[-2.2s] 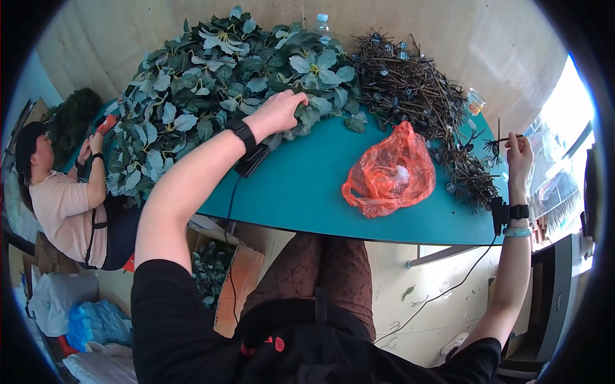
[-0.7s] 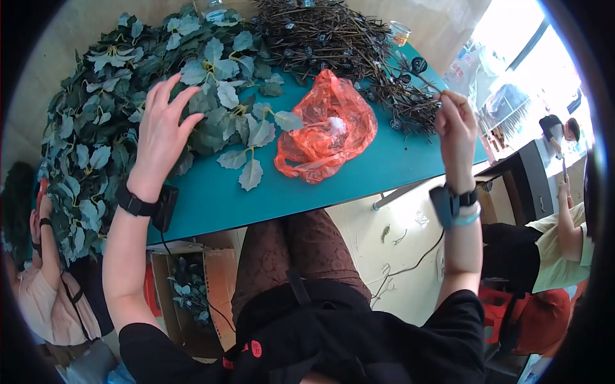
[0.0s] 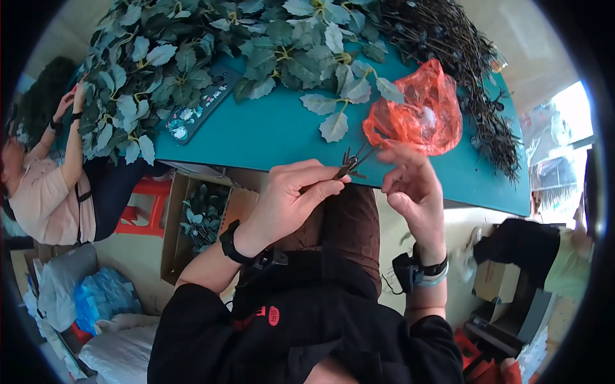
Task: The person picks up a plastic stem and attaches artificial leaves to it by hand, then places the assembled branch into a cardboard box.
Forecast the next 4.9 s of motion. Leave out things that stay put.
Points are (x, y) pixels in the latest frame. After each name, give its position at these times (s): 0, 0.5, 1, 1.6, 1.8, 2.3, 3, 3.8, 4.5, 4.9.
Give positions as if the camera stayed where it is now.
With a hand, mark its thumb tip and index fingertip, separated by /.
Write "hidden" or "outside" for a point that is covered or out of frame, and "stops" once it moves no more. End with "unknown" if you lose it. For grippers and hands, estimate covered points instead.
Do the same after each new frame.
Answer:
brown plastic stem with tag: (346, 170) (352, 190) (362, 198) (370, 217) (367, 217) (354, 217) (329, 201) stops
green three-leaf sprig: (338, 106) (338, 106) (338, 106) (331, 106) (322, 98) (327, 167) (330, 187) stops
left hand: (335, 186)/(341, 177) (338, 202)/(342, 193) (344, 198)/(347, 189) (337, 105)/(322, 98) (318, 98)/(304, 98) (318, 171)/(319, 158) (318, 194)/(313, 162) (309, 188)/(317, 180) (315, 192)/(319, 185) (314, 191)/(318, 185)
right hand: (381, 189)/(388, 151) (354, 201)/(355, 179) (375, 192)/(376, 190) (379, 213)/(383, 212) (381, 209)/(382, 208) (367, 210)/(371, 208) (330, 201)/(337, 197) (330, 198)/(338, 190) (331, 199)/(335, 194) (334, 197)/(339, 188)

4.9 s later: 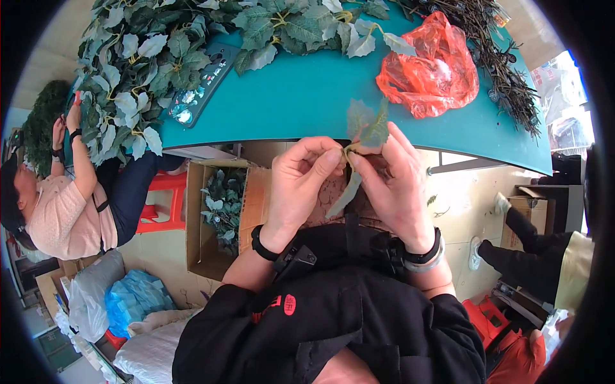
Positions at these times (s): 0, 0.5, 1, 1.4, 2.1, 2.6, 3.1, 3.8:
brown plastic stem with tag: (350, 165) (349, 172) (348, 172) (316, 185) (238, 211) hidden hidden hidden
green three-leaf sprig: (352, 150) (348, 159) (349, 163) (310, 154) (238, 192) hidden hidden hidden
left hand: (334, 155)/(338, 148) (336, 166)/(337, 160) (341, 180)/(342, 168) (321, 210)/(333, 199) (246, 221)/(252, 217) (189, 202)/(185, 192) (329, 1)/outside (377, 22)/(373, 19)
right hand: (357, 159)/(361, 148) (354, 169)/(361, 165) (351, 172)/(357, 153) (361, 185)/(378, 138) (386, 170)/(389, 156) (468, 149)/(469, 139) (515, 59)/(519, 58) (489, 37)/(500, 32)

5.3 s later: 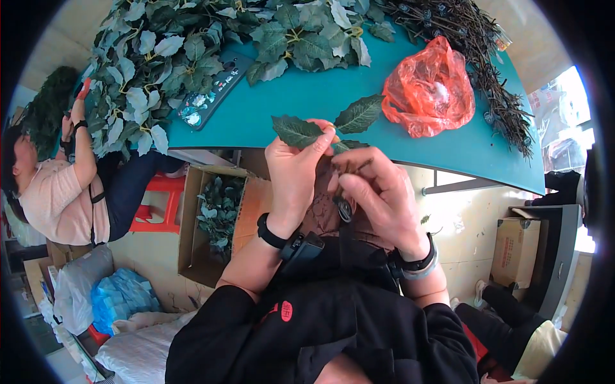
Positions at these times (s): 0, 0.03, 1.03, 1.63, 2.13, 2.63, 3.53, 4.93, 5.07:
brown plastic stem with tag: (341, 192) (341, 190) (343, 179) (350, 175) (348, 176) (344, 177) (343, 179) (271, 195) (221, 208)
green three-leaf sprig: (333, 130) (335, 132) (327, 148) (349, 161) (348, 163) (347, 164) (345, 167) (275, 159) (219, 179)
left hand: (327, 132)/(325, 124) (330, 136)/(326, 126) (321, 149)/(313, 135) (334, 166)/(332, 153) (335, 172)/(333, 157) (329, 168)/(334, 160) (336, 171)/(337, 166) (270, 209)/(276, 202) (224, 222)/(228, 215)
right hand: (349, 181)/(338, 161) (350, 178)/(338, 159) (354, 167)/(350, 165) (351, 173)/(352, 164) (352, 173)/(350, 165) (356, 175)/(349, 167) (348, 179)/(348, 173) (360, 223)/(372, 189) (372, 228)/(383, 199)

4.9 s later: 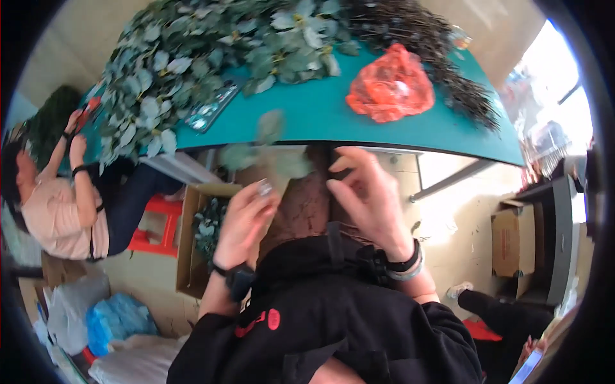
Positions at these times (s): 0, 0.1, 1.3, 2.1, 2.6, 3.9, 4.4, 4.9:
brown plastic stem with tag: (264, 182) (220, 203) hidden hidden hidden hidden hidden hidden
green three-leaf sprig: (266, 152) (218, 178) hidden hidden hidden hidden hidden hidden
brown plastic stem with tag: hidden hidden (483, 95) (372, 141) (366, 148) (427, 131) (417, 97) (426, 98)
left hand: (263, 195)/(268, 189) (222, 216)/(226, 210) (251, 189)/(254, 181) (374, 161)/(378, 150) (357, 163)/(356, 161) (352, 81)/(351, 79) (322, 48)/(315, 47) (295, 42)/(297, 40)
right hand: (340, 184)/(343, 150) (351, 190)/(355, 160) (494, 99)/(489, 95) (371, 171)/(372, 169) (365, 159)/(365, 118) (430, 121)/(435, 122) (410, 84)/(413, 82) (416, 85)/(420, 87)

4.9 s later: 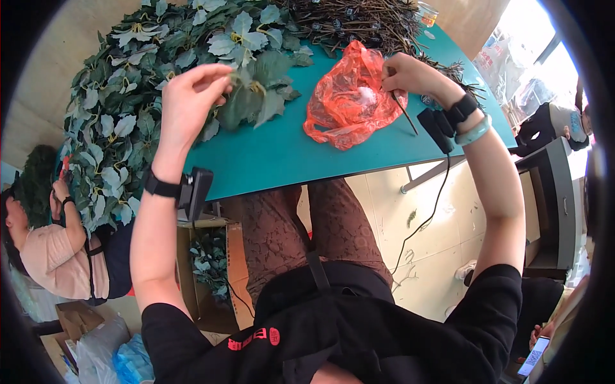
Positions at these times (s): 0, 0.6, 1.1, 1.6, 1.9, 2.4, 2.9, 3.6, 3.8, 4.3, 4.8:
brown plastic stem with tag: (397, 100) (369, 153) (313, 183) (261, 178) (260, 168) (258, 206) (267, 201) (270, 206) (271, 209) (273, 212) (278, 214)
green three-leaf sprig: (248, 88) (235, 142) (229, 146) (248, 151) (174, 150) (242, 175) (262, 188) (266, 192) (267, 195) (270, 197) (276, 201)
green three-leaf sprig: (261, 98) (245, 150) (250, 158) (260, 145) (253, 143) (261, 140) stops
left hand: (226, 79)/(229, 75) (219, 140)/(220, 133) (215, 139)/(217, 132) (237, 153)/(236, 148) (174, 161)/(174, 157) (234, 185)/(226, 169) (260, 196)/(247, 181) (254, 201)/(256, 189) (257, 201)/(259, 191) (266, 204)/(265, 196) (271, 206)/(272, 199)
right hand: (383, 88)/(388, 88) (371, 133)/(375, 136) (319, 163)/(321, 162) (266, 155)/(268, 156) (266, 145)/(268, 145) (265, 199)/(266, 195) (269, 199)/(269, 191) (272, 201)/(271, 194) (274, 202)/(273, 197) (276, 204)/(277, 200) (282, 207)/(288, 201)

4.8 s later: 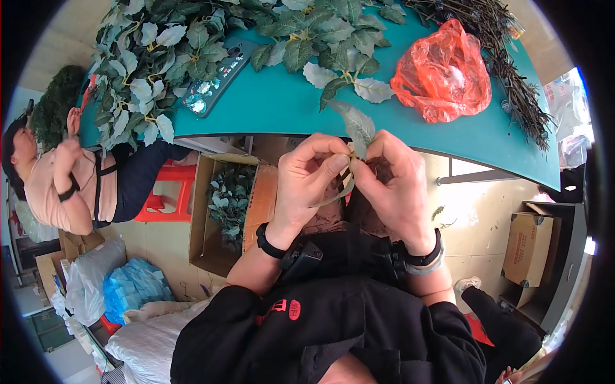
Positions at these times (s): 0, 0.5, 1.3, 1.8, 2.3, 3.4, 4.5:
brown plastic stem with tag: (350, 170) (360, 162) (223, 201) hidden hidden hidden hidden
green three-leaf sprig: (352, 154) (368, 141) (221, 177) hidden hidden hidden hidden
brown plastic stem with tag: hidden hidden hidden hidden (525, 77) (369, 130) (397, 161)
left hand: (344, 157)/(345, 150) (346, 170)/(346, 158) (227, 212)/(231, 208) (218, 202)/(215, 193) (270, 188)/(274, 181) (380, 142)/(388, 143) (384, 169)/(387, 156)
right hand: (357, 163)/(367, 159) (370, 146)/(382, 144) (395, 172)/(399, 150) (515, 120)/(517, 113) (530, 72)/(529, 68) (416, 186)/(418, 159) (405, 156)/(402, 148)

